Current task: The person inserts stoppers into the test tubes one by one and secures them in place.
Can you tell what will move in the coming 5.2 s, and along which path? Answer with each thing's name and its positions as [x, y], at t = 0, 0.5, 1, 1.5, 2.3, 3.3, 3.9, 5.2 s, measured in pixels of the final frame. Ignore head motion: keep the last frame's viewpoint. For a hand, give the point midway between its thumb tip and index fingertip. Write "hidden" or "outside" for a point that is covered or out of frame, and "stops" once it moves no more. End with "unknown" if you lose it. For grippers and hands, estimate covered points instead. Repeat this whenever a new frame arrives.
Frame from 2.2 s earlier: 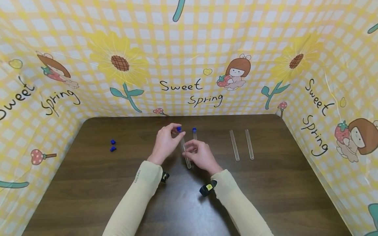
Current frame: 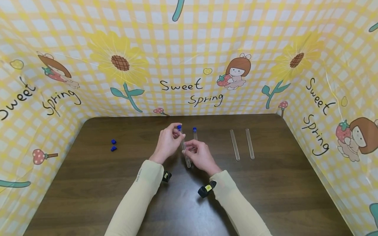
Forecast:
clear test tube: [185, 149] [185, 149] [185, 148] [185, 148] [187, 149] [191, 146] [194, 144] [202, 141]
blue stopper: [180, 128] [180, 128] [181, 127] [181, 127] [184, 128] [188, 125] [191, 124] [202, 122]
left hand: [177, 129] [177, 129] [178, 128] [178, 128] [180, 129] [176, 128] [173, 129] [156, 131]
right hand: [177, 148] [177, 147] [177, 147] [178, 148] [180, 147] [183, 145] [186, 144] [195, 141]

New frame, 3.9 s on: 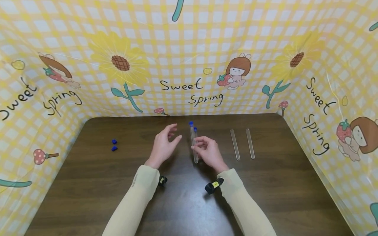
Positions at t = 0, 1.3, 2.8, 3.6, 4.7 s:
clear test tube: [194, 144] [203, 141] [211, 141] stops
blue stopper: [191, 124] [202, 121] [210, 121] [210, 123] [209, 125]
left hand: [173, 129] [156, 131] [129, 134] [115, 134] [113, 147]
right hand: [186, 144] [195, 141] [203, 140] stops

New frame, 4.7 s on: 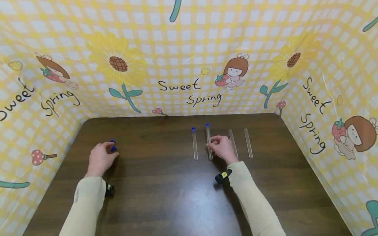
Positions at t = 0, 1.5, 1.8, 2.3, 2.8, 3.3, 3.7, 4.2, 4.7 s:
blue stopper: [113, 149] [117, 151] [118, 151] [120, 149] [123, 146] [127, 144] [132, 143] [136, 143] [140, 142]
left hand: [112, 148] [115, 151] [115, 149] [117, 146] [120, 144] [124, 143] [129, 143] [134, 142] [137, 142]
right hand: [202, 142] [198, 143] [198, 143] [199, 142] [203, 138] [208, 136] [210, 135] [213, 133] [218, 133]

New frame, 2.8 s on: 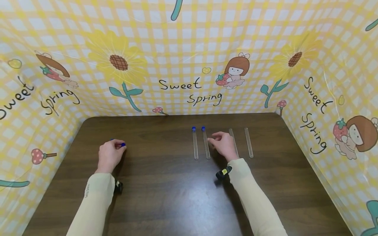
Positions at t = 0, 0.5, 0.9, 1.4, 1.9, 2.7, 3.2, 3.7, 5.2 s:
blue stopper: [123, 145] [127, 143] [132, 142] [137, 142] [141, 142] [146, 142] [150, 142] [152, 143] [155, 138]
left hand: [120, 144] [124, 143] [129, 142] [134, 141] [137, 141] [142, 141] [145, 142] [147, 143] [151, 138]
right hand: [203, 137] [208, 135] [211, 134] [214, 133] [218, 133] [226, 138] [226, 142] [226, 143] [222, 137]

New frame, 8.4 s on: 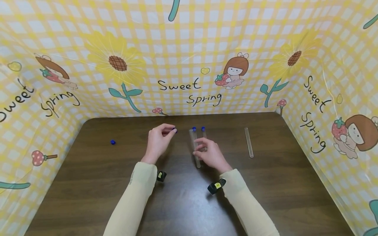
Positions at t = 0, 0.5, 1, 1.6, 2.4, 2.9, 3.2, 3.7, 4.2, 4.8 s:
clear test tube: [195, 149] [192, 151] stops
blue stopper: [175, 130] [177, 130] [179, 130] [180, 132] stops
left hand: [170, 129] [172, 128] [173, 128] [174, 129] [175, 131] [176, 131] [177, 132] [180, 133] stops
right hand: [187, 147] [185, 149] [183, 151] [182, 152] [181, 152] [181, 152] [181, 152] [181, 151] stops

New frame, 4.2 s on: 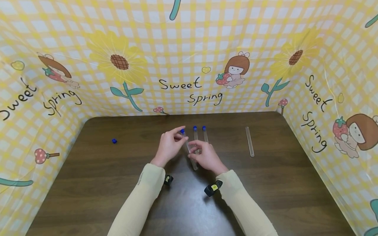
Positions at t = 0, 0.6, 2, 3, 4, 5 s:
clear test tube: [190, 152] [190, 151] [191, 149] [191, 149] [194, 146] [203, 142]
blue stopper: [182, 132] [183, 131] [184, 130] [184, 129] [189, 125] [200, 122]
left hand: [181, 132] [181, 131] [182, 129] [182, 129] [173, 128] [163, 131]
right hand: [182, 150] [182, 148] [183, 145] [183, 146] [186, 143] [196, 139]

